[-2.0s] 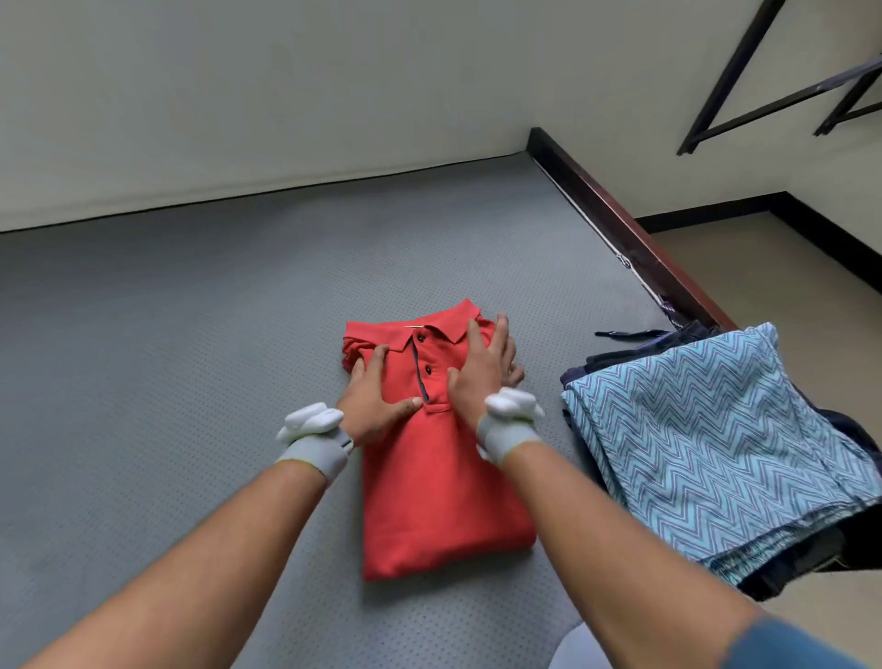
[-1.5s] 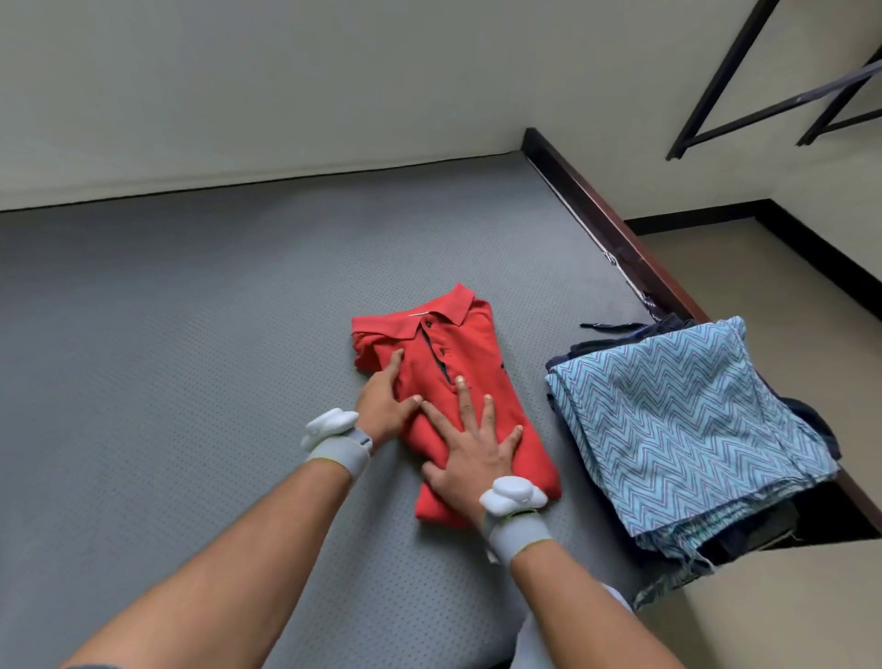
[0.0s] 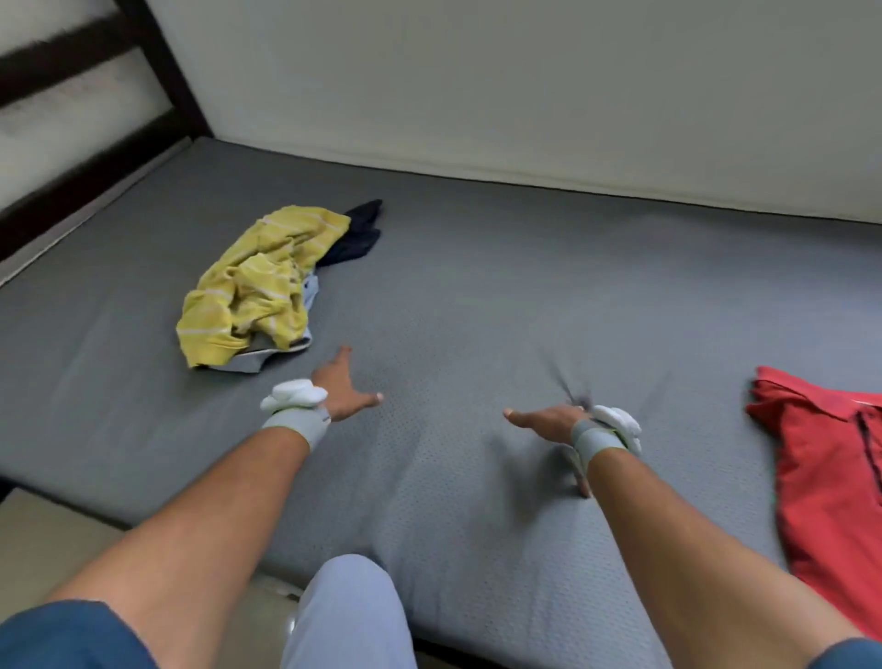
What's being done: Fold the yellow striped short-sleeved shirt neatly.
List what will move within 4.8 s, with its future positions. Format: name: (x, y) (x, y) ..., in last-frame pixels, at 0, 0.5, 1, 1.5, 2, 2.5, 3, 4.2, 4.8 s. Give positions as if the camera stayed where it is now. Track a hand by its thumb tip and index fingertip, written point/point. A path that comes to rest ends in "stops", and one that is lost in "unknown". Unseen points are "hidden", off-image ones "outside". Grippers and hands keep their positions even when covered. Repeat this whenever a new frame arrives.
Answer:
yellow striped polo shirt: (256, 283) (257, 282) (308, 310) (463, 392) (516, 483) (417, 486) (478, 515) (616, 269) (561, 381)
left hand: (378, 391)/(336, 342) (305, 329)/(252, 306) (450, 379)/(450, 365) (627, 567)/(587, 487) (627, 568)/(651, 513) (329, 413)/(379, 422) (519, 411)/(507, 395) (431, 311)/(454, 291) (409, 471)/(439, 448)

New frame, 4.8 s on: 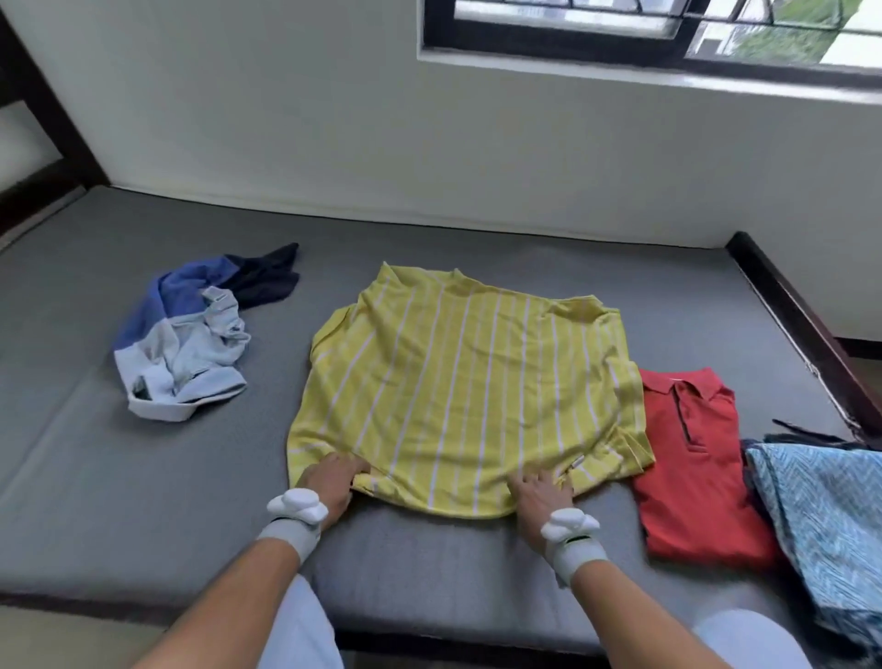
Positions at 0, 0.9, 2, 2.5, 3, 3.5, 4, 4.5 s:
yellow striped polo shirt: (466, 393) (472, 361) (394, 400) (379, 413) (389, 409) (407, 413) (426, 415) (414, 420)
left hand: (341, 489)/(368, 466) (311, 345)/(326, 316) (227, 456)/(219, 437) (483, 454)/(476, 419) (532, 446)/(526, 431) (541, 408)/(536, 404) (581, 438)/(578, 439) (574, 440)/(573, 422)
right hand: (532, 507)/(515, 482) (597, 385)/(595, 362) (382, 481)/(379, 472) (536, 456)/(560, 433) (548, 460)/(566, 426) (569, 500)/(580, 499) (576, 495)/(580, 483) (589, 514)/(599, 487)

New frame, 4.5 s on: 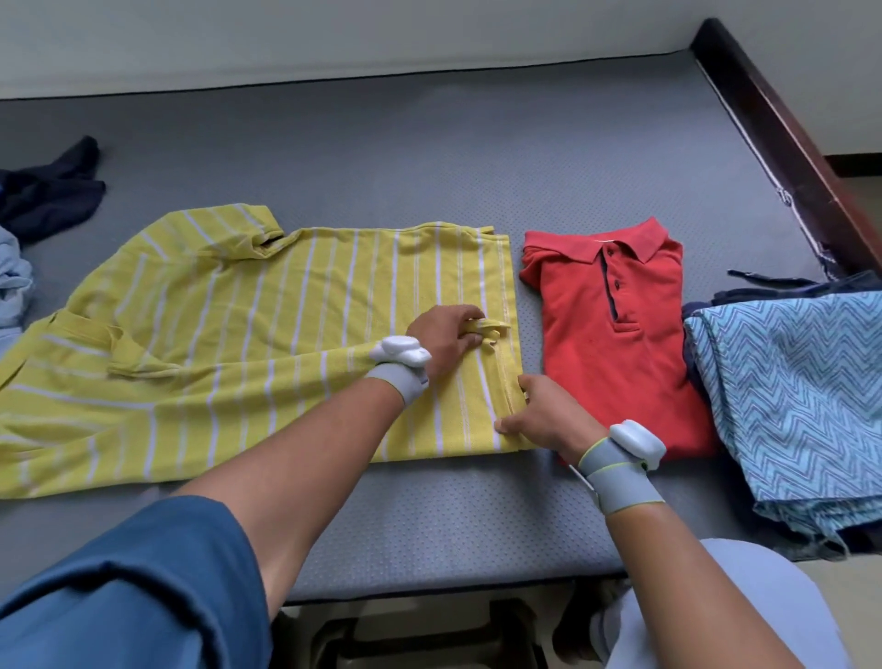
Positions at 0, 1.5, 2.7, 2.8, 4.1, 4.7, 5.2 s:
yellow striped polo shirt: (255, 352) (288, 360) (258, 393) (278, 380) (231, 379) (272, 376) (261, 380)
left hand: (479, 338)/(480, 315) (286, 271)/(298, 203) (141, 374)/(157, 380) (134, 366)/(160, 362) outside/(22, 423) (72, 349)/(24, 332) (73, 366)/(66, 371)
right hand: (494, 427)/(512, 389) (368, 266)/(354, 222) (275, 395)/(261, 366) (214, 413)/(199, 365) (118, 422)/(100, 415) (103, 411)/(103, 347) (28, 453)/(82, 334)

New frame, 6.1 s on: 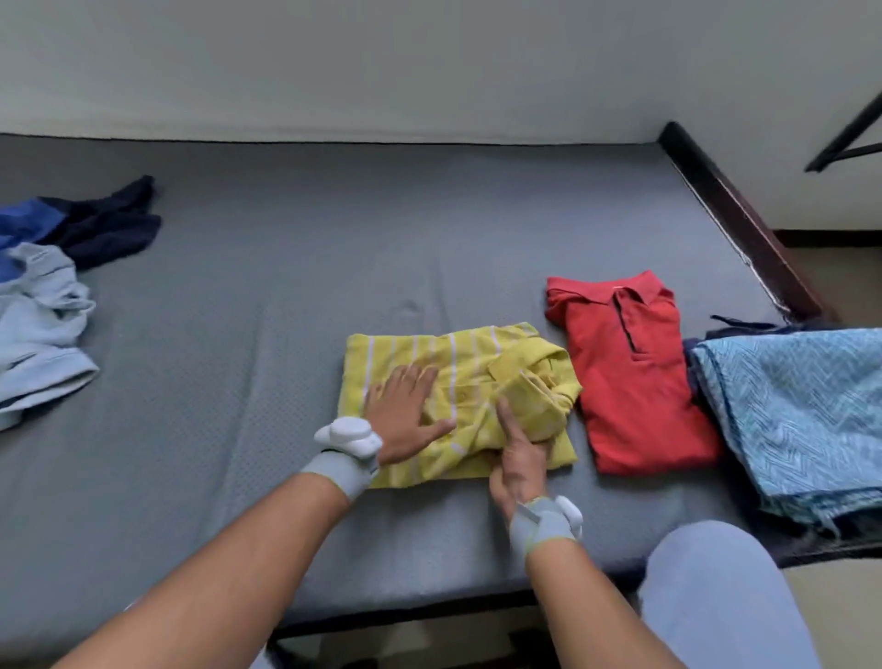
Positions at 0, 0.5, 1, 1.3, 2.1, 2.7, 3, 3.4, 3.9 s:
yellow striped polo shirt: (459, 404) (454, 407) (415, 428) (431, 427) (430, 418) (425, 410) stops
left hand: (460, 427)/(437, 367) (417, 375)/(398, 341) (390, 430)/(357, 426) (404, 404)/(365, 382) (403, 410)/(363, 399) (425, 397)/(406, 348) (424, 399)/(407, 350) (426, 399)/(410, 353) (404, 469)/(371, 413)
right hand: (494, 391)/(514, 394) (517, 418)/(568, 430) (449, 373)/(491, 337) (516, 390)/(535, 372) (427, 411)/(443, 362) (427, 397)/(442, 355) (424, 398)/(440, 356) (419, 399)/(437, 357) (438, 454)/(450, 406)

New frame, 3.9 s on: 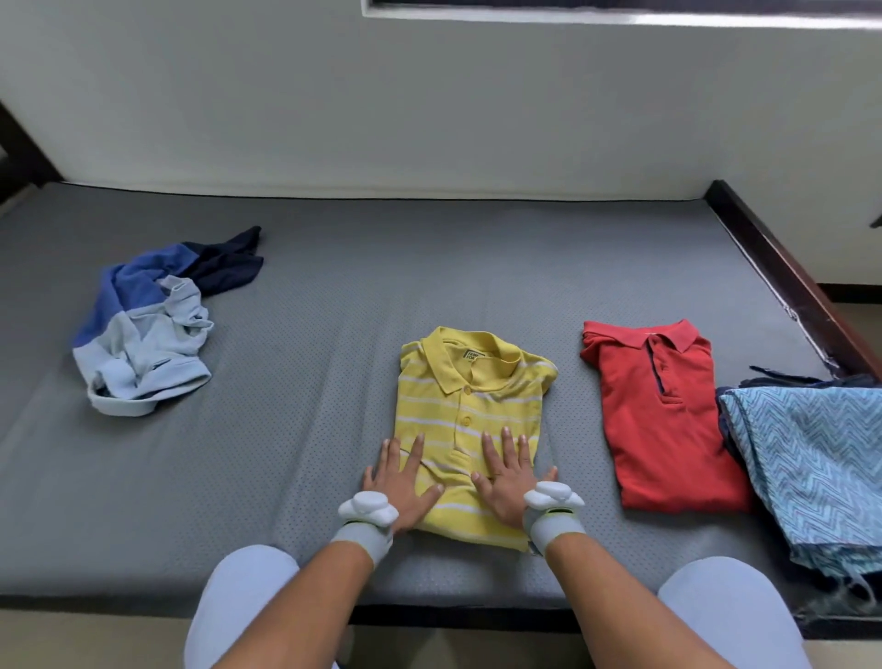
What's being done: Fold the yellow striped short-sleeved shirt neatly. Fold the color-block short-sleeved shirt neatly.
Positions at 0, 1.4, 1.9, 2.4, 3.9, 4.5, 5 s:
yellow striped polo shirt: (466, 435) (679, 386) (673, 400) stops
blue color-block polo shirt: (154, 310) (154, 310) (154, 310) (154, 310) (328, 364) (307, 391) (292, 418)
left hand: (443, 483)/(418, 432) (659, 396)/(628, 387) (643, 454)/(611, 436) (459, 409)/(431, 377) (433, 504)/(437, 498) (318, 417)/(316, 382) (385, 447)/(373, 450)
right hand: (473, 473)/(487, 432) (705, 391)/(733, 357) (635, 441)/(658, 392) (492, 406)/(514, 362) (463, 384)/(471, 361) (407, 471)/(416, 466) (402, 411)/(425, 397)

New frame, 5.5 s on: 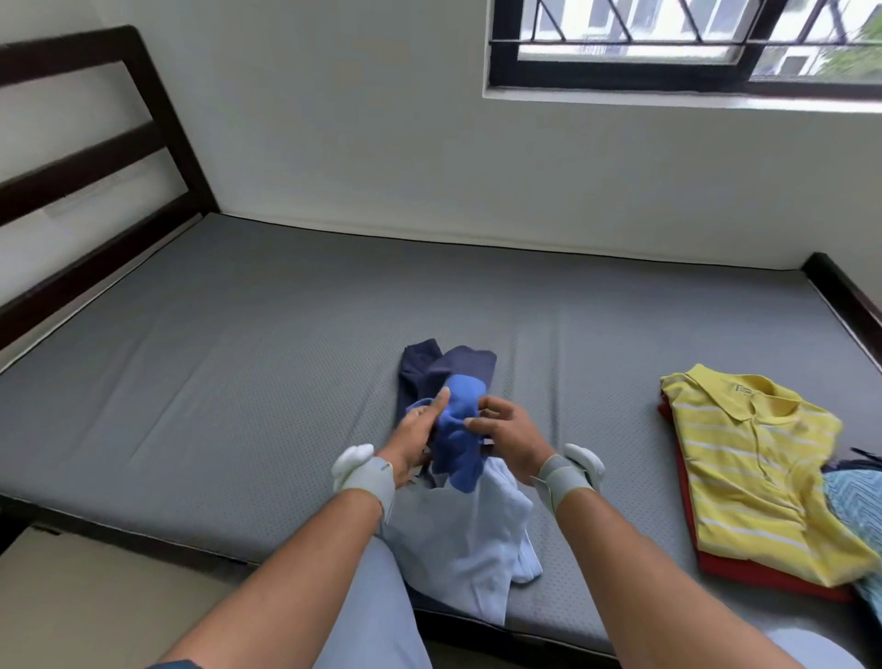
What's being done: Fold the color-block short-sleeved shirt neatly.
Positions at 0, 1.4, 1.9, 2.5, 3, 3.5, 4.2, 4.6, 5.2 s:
blue color-block polo shirt: (458, 448) (511, 510) (518, 473) (521, 503) (512, 481) (495, 489) (486, 370) (491, 389) (464, 406)
left hand: (458, 400)/(453, 418) (523, 426)/(512, 411) (537, 467)/(518, 421) (521, 372)/(493, 402) (428, 417)/(426, 407) (408, 404)/(405, 394) (435, 473)/(441, 419) (440, 473)/(445, 475) (366, 410)/(357, 413)
right hand: (463, 433)/(469, 424) (611, 405)/(587, 388) (590, 312)/(566, 297) (517, 449)/(515, 414) (561, 365)/(554, 365) (605, 369)/(623, 370) (529, 496)/(522, 447) (566, 481)/(558, 472) (415, 392)/(404, 359)

